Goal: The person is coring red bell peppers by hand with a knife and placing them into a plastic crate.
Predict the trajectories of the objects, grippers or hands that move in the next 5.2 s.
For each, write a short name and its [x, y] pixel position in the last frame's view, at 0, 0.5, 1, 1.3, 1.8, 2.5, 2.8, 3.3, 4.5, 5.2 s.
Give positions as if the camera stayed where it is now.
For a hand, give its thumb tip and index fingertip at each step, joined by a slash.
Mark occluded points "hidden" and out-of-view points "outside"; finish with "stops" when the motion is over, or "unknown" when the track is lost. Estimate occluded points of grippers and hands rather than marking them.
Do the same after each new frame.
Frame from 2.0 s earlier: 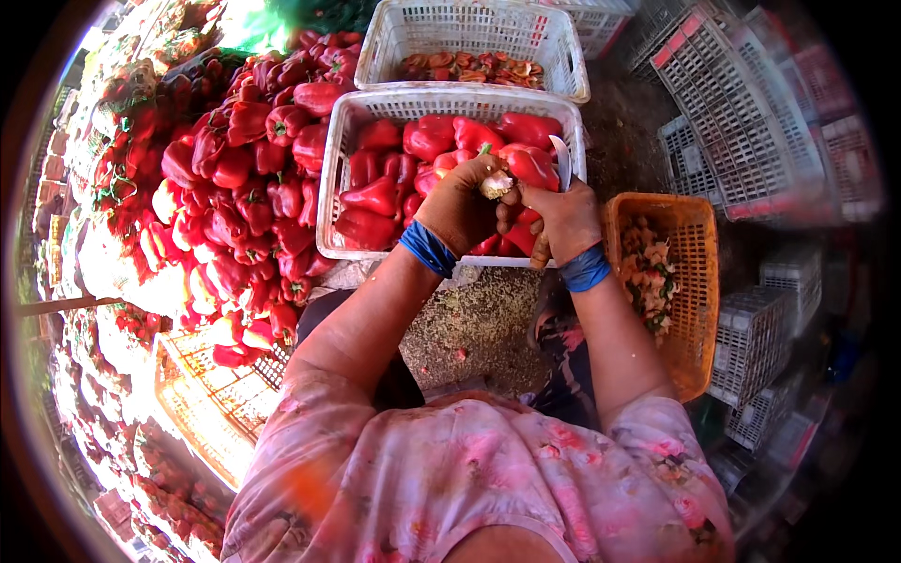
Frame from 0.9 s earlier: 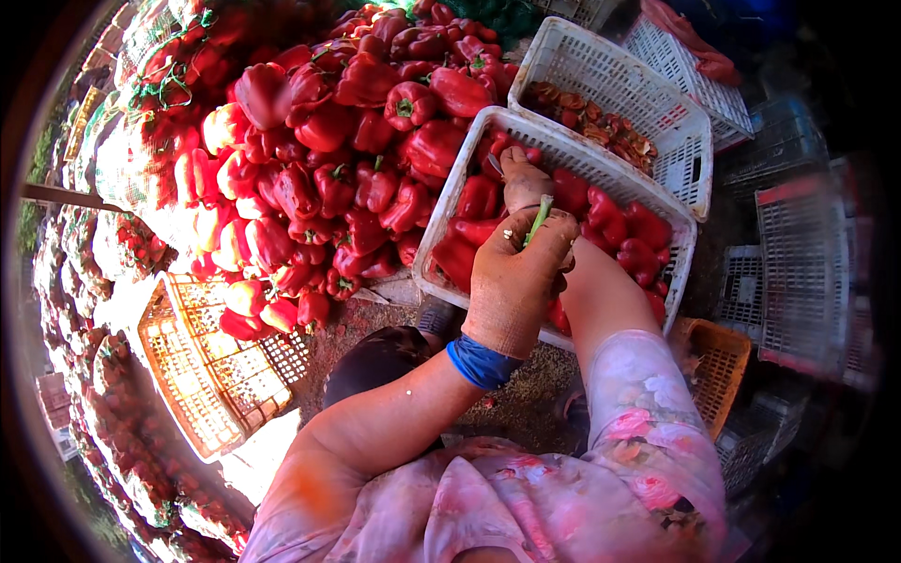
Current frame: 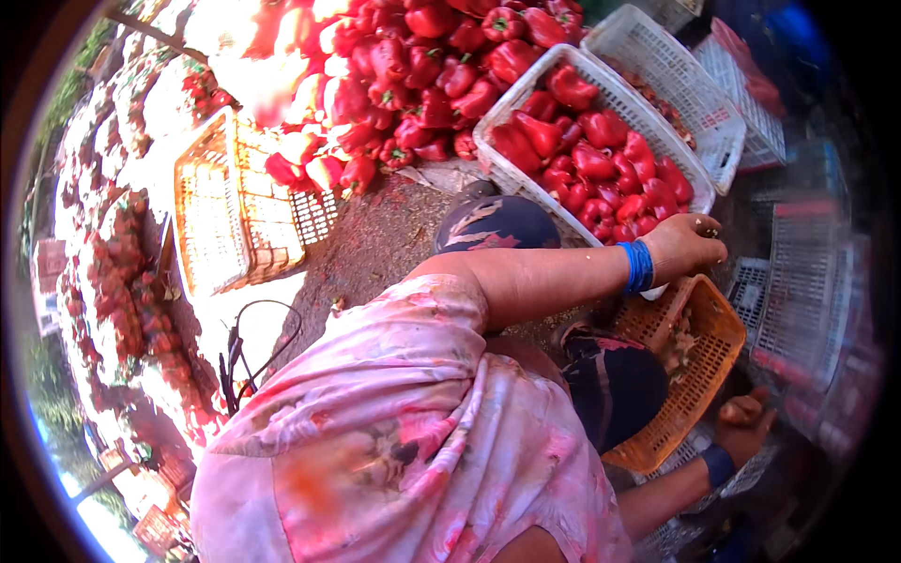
curved knife with wooden handle: [743, 410] [680, 300] [646, 242] [624, 230] [583, 204] [637, 152] [654, 188] hidden hidden [680, 194]
red bell pepper: [286, 170] [286, 170] [286, 192] [294, 171] [313, 192] [600, 108] [631, 129] [592, 77] [618, 162] [642, 189]
pepper core with green stem: hidden hidden hidden hidden hidden hidden hidden hidden [648, 131] [659, 170]
left hand: [719, 254]/[715, 230] [357, 142]/[350, 149] [282, 186]/[285, 193] [294, 160]/[294, 170] [318, 184]/[314, 180] [614, 145]/[585, 64] [643, 168]/[618, 84] [605, 83]/[566, 63] [630, 138]/[647, 140] [644, 225]/[671, 151]
right hand: [772, 412]/[767, 390] [709, 274]/[697, 259] [664, 202]/[644, 216] [635, 185]/[623, 201] [585, 172]/[576, 194] [630, 155]/[618, 163] [655, 168]/[635, 179] [623, 197]/[633, 177] [681, 170]/[656, 162] [684, 183]/[656, 184]

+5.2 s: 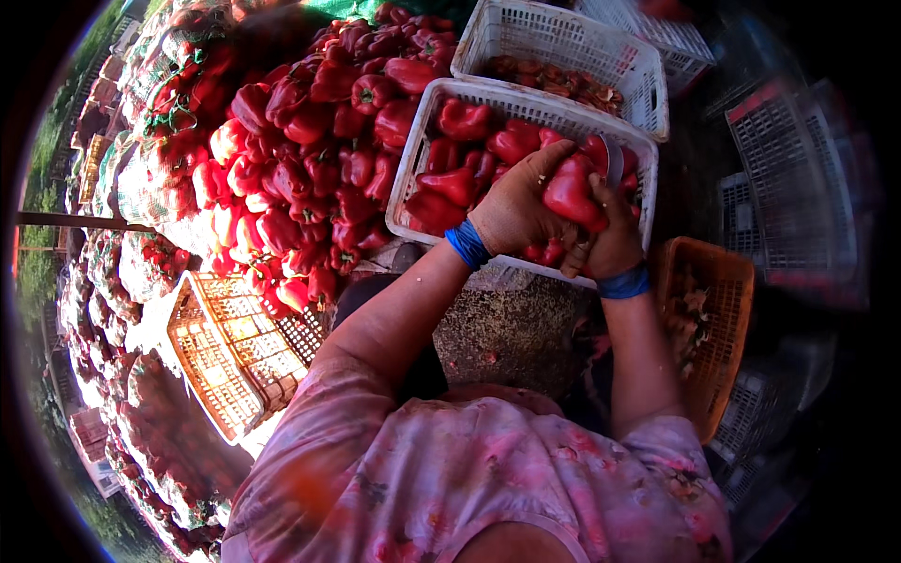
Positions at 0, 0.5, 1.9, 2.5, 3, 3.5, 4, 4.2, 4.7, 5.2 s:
curved knife with wooden handle: [602, 190] [622, 185] hidden hidden [469, 208] [538, 208] [603, 207] [581, 236] [577, 268] [569, 212]
red bell pepper: [574, 190] [545, 164] [553, 179] [553, 179] hidden hidden hidden hidden hidden hidden
large red bell pepper: [277, 232] [277, 232] [286, 229] [287, 226] [315, 186] [494, 114] [493, 119] [553, 165] [557, 177] [549, 176]
pepper core with green stem: [563, 183] [583, 209] hidden hidden hidden hidden hidden hidden hidden hidden
pepper core with green stem: hidden hidden hidden hidden hidden hidden hidden hidden [527, 230] [556, 217]
left hand: [573, 247]/[572, 150] [570, 220]/[564, 136] [297, 231]/[294, 242] [295, 230]/[298, 232] [334, 205]/[306, 166] [505, 159]/[457, 92] [486, 134]/[500, 119] [535, 175]/[546, 167] [510, 163]/[542, 165] [544, 175]/[558, 182]
right hand: [601, 176]/[573, 193] [597, 188]/[585, 169] [724, 308]/[728, 309] [671, 249]/[671, 234] [447, 206]/[457, 168] [513, 216]/[514, 186] [562, 193]/[572, 172] [556, 195]/[558, 175] [589, 195]/[571, 215] [531, 228]/[554, 188]

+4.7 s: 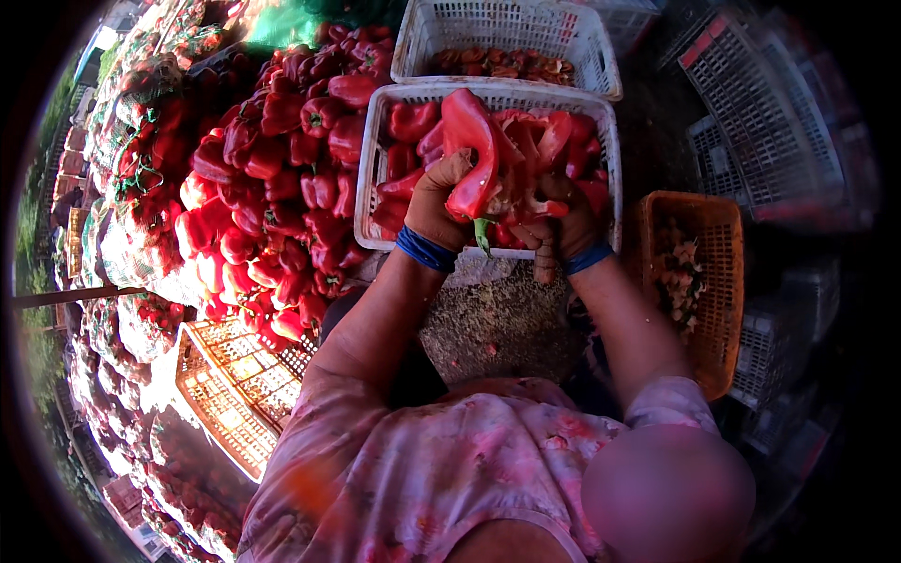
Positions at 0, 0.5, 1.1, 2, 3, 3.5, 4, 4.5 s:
curved knife with wooden handle: [545, 246] [524, 192] [574, 152] hidden hidden [561, 172] [494, 161] [496, 208]
large red bell pepper: [503, 159] [497, 160] [425, 140] [405, 162] stops
red bell pepper: hidden hidden hidden [253, 275] [274, 238] [303, 197] [438, 138] [455, 135]
pepper core with green stem: [486, 218] [513, 199] [543, 165] hidden hidden hidden hidden hidden
left hand: [453, 157]/[487, 151] [494, 160]/[511, 163] [434, 139]/[420, 137] [275, 175]/[249, 170] [281, 232]/[261, 228] [311, 203]/[294, 184] [476, 177]/[409, 100] [426, 122]/[440, 113]
right hand: [542, 171]/[528, 194] [489, 215]/[504, 171] [536, 172]/[537, 148] [700, 266]/[704, 268] [666, 191]/[672, 191] [566, 126]/[547, 138] [483, 163]/[484, 122] [489, 213]/[492, 183]

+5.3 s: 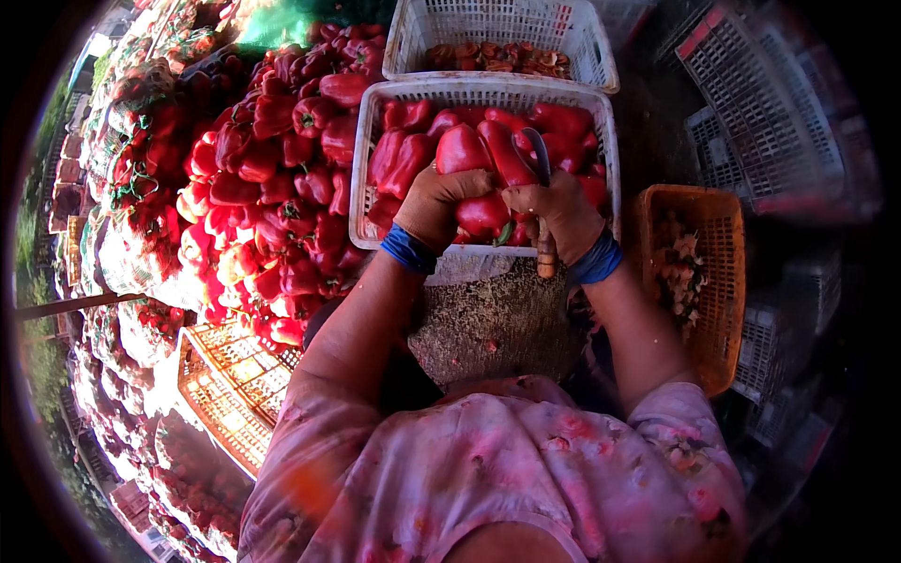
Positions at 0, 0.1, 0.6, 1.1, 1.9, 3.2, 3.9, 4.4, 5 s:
curved knife with wooden handle: [543, 197] [553, 200] [583, 161] [541, 173] [620, 154] [586, 157] [591, 181] [579, 173] hidden
red bell pepper: [484, 172] [485, 174] [456, 149] [469, 159] [458, 177] [472, 139] [465, 172] stops
pepper core with green stem: hidden [513, 200] [498, 159] [526, 159] hidden [553, 134] [543, 151] [536, 141] hidden
left hand: [485, 181]/[493, 169] [477, 176]/[497, 173] [434, 135]/[454, 133] [463, 153]/[479, 152] [442, 218]/[437, 168] [490, 157]/[480, 133] [561, 163]/[551, 148] [571, 167]/[566, 159] [257, 209]/[248, 200]
right hand: [513, 211]/[505, 194] [533, 191]/[521, 193] [531, 172]/[546, 122] [508, 172]/[514, 154] [626, 107]/[604, 135] [577, 118]/[573, 134] [568, 135]/[565, 150] [548, 154]/[553, 150] [719, 259]/[728, 253]

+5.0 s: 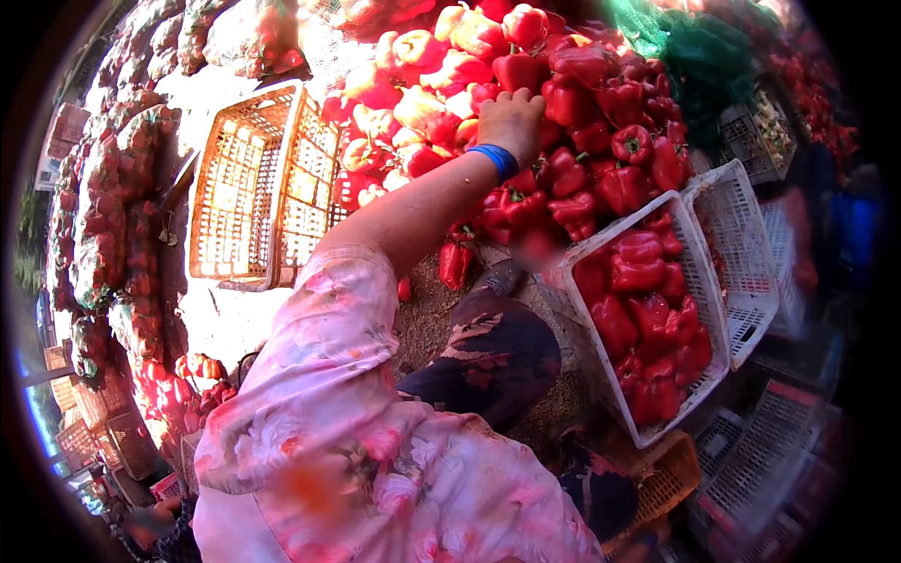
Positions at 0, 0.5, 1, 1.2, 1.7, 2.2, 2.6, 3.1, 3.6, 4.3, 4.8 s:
curved knife with wooden handle: hidden hidden [696, 404] [703, 362] [706, 401] [721, 447] [714, 426] [712, 424] [714, 442] [688, 419] [670, 403]
red bell pepper: [425, 113] [434, 113] [553, 153] [668, 273] [664, 354] [675, 270] [666, 304] [662, 283] stops
red bell pepper: hidden hidden hidden hidden hidden hidden hidden hidden [543, 97] [507, 79] [520, 93]
pepper core with green stem: hidden hidden hidden hidden [715, 372] [736, 421] [733, 393] [719, 397] [699, 423] hidden hidden
left hand: [538, 133]/[539, 116] [426, 126]/[422, 120] [547, 162]/[541, 142] [651, 269]/[663, 243] [657, 355]/[663, 328] [683, 277]/[686, 265] [663, 343]/[684, 332] [715, 417]/[723, 378] [695, 380]/[694, 348] [492, 43]/[483, 57] [520, 89]/[504, 73]
right hand: [661, 501]/[666, 503] [679, 473]/[678, 477] [714, 374]/[707, 368] [705, 339]/[706, 322] [722, 385]/[710, 390] [744, 435]/[728, 431] [738, 412]/[725, 404] [729, 409]/[719, 404] [710, 434]/[709, 432] [691, 423]/[689, 422] [674, 382]/[671, 377]

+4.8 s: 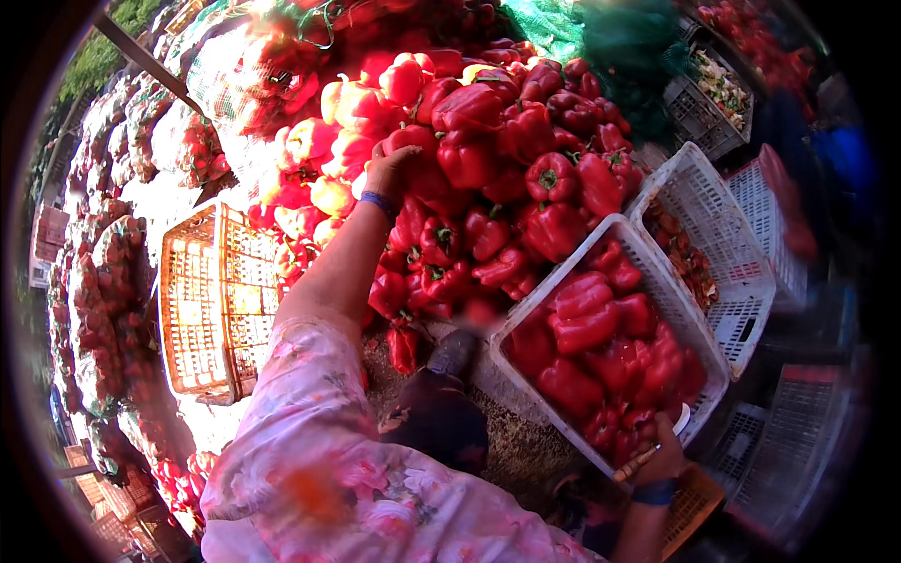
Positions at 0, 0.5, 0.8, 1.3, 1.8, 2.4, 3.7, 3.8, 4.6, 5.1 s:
curved knife with wooden handle: [657, 446] [667, 420] [682, 449] [637, 421] [688, 438] [702, 467] [704, 452] [722, 462] [721, 473] hidden
red bell pepper: [415, 158] [661, 387] [712, 452] [711, 425] [705, 423] [701, 447] [695, 408] [704, 388] [668, 334] [647, 326]
pepper core with green stem: hidden hidden hidden hidden hidden hidden [695, 433] [720, 438] [728, 446] hidden
left hand: [417, 151]/[403, 136] [627, 410]/[631, 285] [681, 454]/[701, 351] [700, 420]/[689, 334] [692, 421]/[699, 372] [671, 456]/[692, 421] [681, 431]/[693, 396] [695, 406]/[704, 374] [665, 340]/[671, 322] [621, 290]/[617, 262]
right hand: [658, 424]/[657, 417] [658, 423]/[679, 384] [687, 445]/[706, 406] [631, 424]/[642, 396] [670, 425]/[700, 394] [687, 475]/[712, 413] [723, 436]/[701, 425] [745, 448]/[725, 434] [745, 458]/[720, 458] [682, 505]/[683, 507]

